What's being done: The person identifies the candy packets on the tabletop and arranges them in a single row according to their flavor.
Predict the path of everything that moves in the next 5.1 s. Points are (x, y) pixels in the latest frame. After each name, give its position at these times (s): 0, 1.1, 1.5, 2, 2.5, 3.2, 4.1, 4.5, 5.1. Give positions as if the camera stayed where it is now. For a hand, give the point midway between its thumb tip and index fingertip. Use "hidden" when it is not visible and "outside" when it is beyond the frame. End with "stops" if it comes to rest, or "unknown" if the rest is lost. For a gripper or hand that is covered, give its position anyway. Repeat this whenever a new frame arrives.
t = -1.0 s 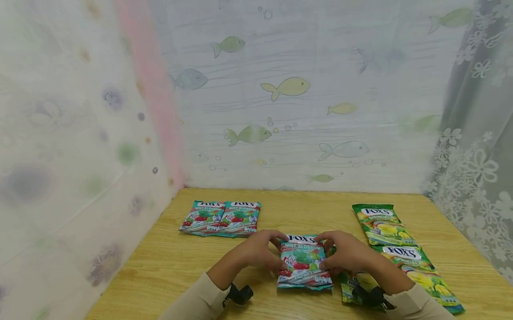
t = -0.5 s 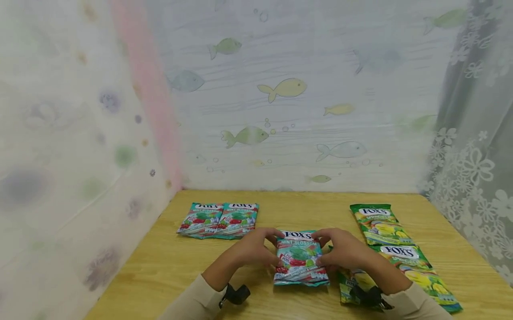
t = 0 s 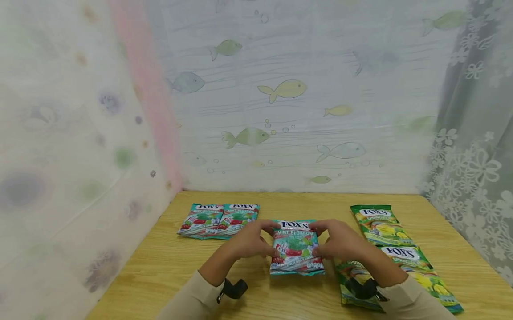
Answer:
teal Fox's mint candy packet: (296, 247) (284, 219) (279, 214) (276, 217) (275, 219) (275, 221) stops
left hand: (279, 240) (270, 211) (264, 208) (261, 211) (261, 214) (260, 216) (260, 220) (261, 221) (264, 223)
right hand: (307, 239) (297, 210) (293, 207) (290, 213) (288, 217) (288, 220) (289, 222) stops

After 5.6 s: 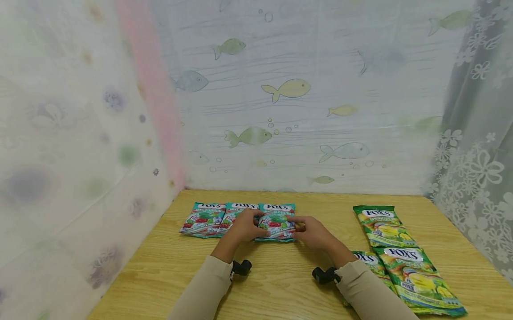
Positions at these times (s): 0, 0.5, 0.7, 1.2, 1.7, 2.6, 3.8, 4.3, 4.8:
left hand: (265, 223) (267, 222) (274, 221) (294, 222) (320, 222) (358, 226) (372, 232) (373, 230) (368, 226)
right hand: (287, 225) (287, 226) (290, 225) (301, 222) (329, 210) (377, 207) (393, 217) (392, 215) (390, 212)

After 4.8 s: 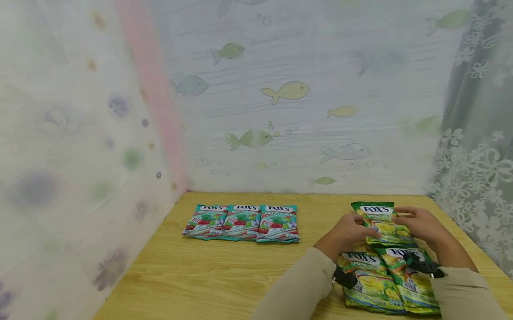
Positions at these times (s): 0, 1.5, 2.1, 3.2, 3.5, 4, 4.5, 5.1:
green Fox's candy packet: (382, 223) (358, 212) (345, 212) (327, 217) (323, 219) (320, 222) stops
left hand: (370, 227) (343, 213) (328, 212) (311, 219) (307, 222) (305, 225) (304, 227) (304, 229)
right hand: (391, 212) (370, 208) (358, 208) (340, 217) (334, 220) (332, 223) (332, 225) (331, 231)

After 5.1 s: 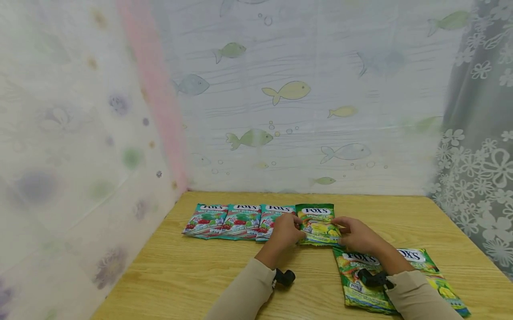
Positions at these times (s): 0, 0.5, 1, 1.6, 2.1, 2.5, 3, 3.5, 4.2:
green Fox's candy packet: (318, 225) (319, 226) (318, 224) (316, 219) (317, 214) stops
left hand: (304, 229) (304, 229) (304, 229) (306, 232) (318, 239) (334, 252) (344, 266) (345, 270) (345, 272)
right hand: (331, 231) (329, 234) (330, 234) (332, 229) (349, 234) (366, 244) (372, 256) (374, 258) (378, 261)

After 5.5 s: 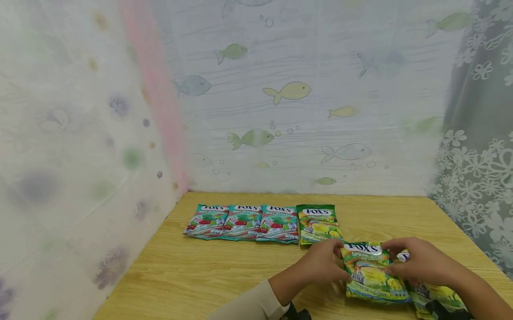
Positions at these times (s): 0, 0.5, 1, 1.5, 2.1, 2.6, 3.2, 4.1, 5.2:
green Fox's candy packet: (372, 272) (371, 258) (367, 244) (366, 231) (366, 220) (364, 222) (360, 227) stops
left hand: (348, 260) (346, 246) (344, 236) (345, 223) (346, 217) (345, 219) (342, 223) (340, 226) (345, 229)
right hand: (380, 259) (380, 246) (378, 233) (378, 223) (380, 216) (379, 218) (372, 226) (370, 229) (372, 231)

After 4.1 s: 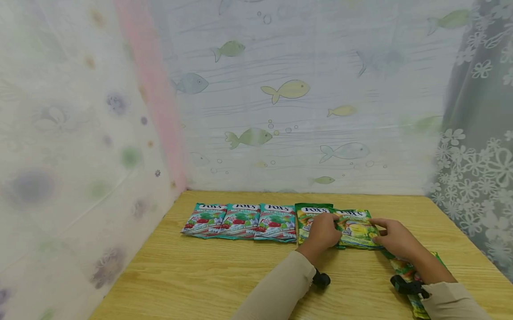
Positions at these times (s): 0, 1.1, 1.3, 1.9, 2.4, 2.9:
left hand: (338, 225) (343, 228) (342, 229) (343, 233) (343, 235) (343, 229)

